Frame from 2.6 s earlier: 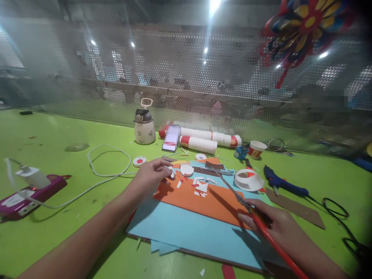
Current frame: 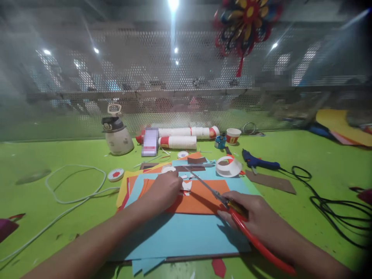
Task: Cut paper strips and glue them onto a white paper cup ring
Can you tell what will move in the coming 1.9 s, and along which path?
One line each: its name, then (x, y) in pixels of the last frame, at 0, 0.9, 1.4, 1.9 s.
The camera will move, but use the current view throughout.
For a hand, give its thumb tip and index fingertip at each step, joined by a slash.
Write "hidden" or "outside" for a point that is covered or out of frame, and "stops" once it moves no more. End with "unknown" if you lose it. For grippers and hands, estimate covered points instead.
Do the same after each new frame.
red-handled scissors: (226, 203) (229, 205) (236, 192) (223, 199)
left hand: (180, 186)/(178, 192) (181, 183)/(181, 177) (192, 204)/(195, 207) (199, 227)/(203, 221)
right hand: (220, 211)/(222, 210) (221, 210)/(218, 203) (230, 200)/(222, 183) (204, 214)/(201, 198)

